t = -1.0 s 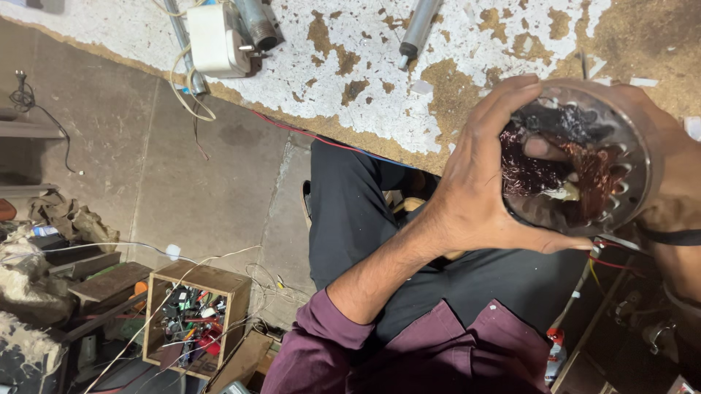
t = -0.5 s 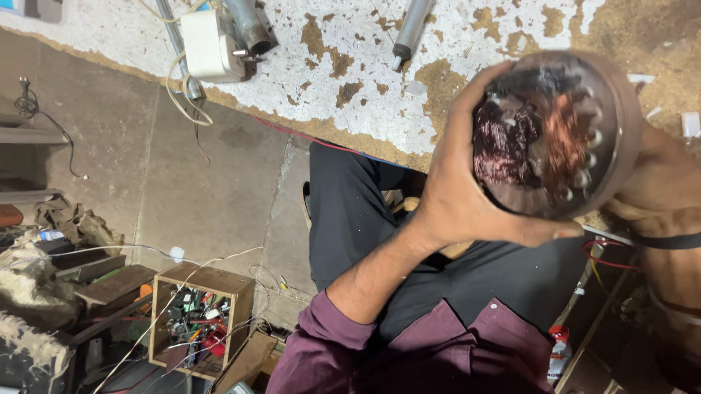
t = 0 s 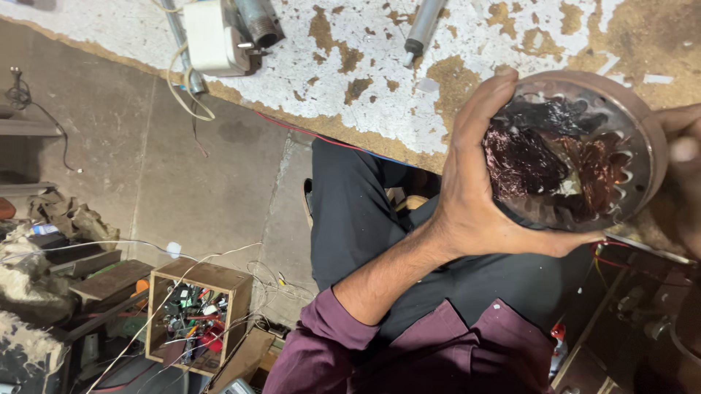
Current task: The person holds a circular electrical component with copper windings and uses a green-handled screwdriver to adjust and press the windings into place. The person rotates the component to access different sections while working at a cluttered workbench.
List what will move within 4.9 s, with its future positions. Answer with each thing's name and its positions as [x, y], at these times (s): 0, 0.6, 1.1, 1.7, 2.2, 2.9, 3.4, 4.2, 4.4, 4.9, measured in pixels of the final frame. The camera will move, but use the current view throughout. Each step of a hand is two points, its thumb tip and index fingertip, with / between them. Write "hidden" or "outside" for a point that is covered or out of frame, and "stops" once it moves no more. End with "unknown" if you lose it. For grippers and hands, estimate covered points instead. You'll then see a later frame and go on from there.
green-handled screwdriver: hidden hidden hidden [657, 126] hidden hidden hidden [671, 118] [670, 120] [666, 130]
left hand: [586, 237]/[497, 97] [581, 238]/[487, 94] [586, 239]/[505, 98] [581, 249]/[519, 103] [579, 251]/[506, 103] [576, 253]/[519, 104] [580, 247]/[491, 108] [584, 241]/[494, 112] [586, 241]/[499, 110] [585, 245]/[501, 113]
right hand: [645, 147]/[617, 139] [563, 162]/[586, 96] [598, 153]/[607, 117] [614, 130]/[610, 119] [603, 158]/[625, 110] [549, 177]/[562, 97] [558, 171]/[594, 112] [604, 128]/[600, 117] [602, 135]/[597, 115] [598, 146]/[585, 104]

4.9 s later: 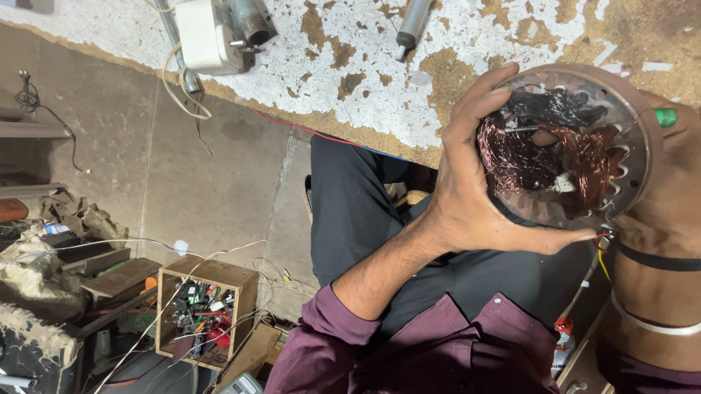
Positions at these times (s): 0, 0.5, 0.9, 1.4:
round metal motor stator with copper windings: [568, 146] [572, 129] [575, 131] [564, 150]
green-handled screwdriver: [664, 117] [665, 121] [668, 127] [648, 160]
left hand: [582, 235]/[492, 103] [591, 219]/[473, 81] [517, 161]/[503, 123] [512, 169]/[483, 151]
right hand: [595, 135]/[582, 93] [582, 133]/[584, 110] [580, 130]/[587, 84] [567, 171]/[591, 126]

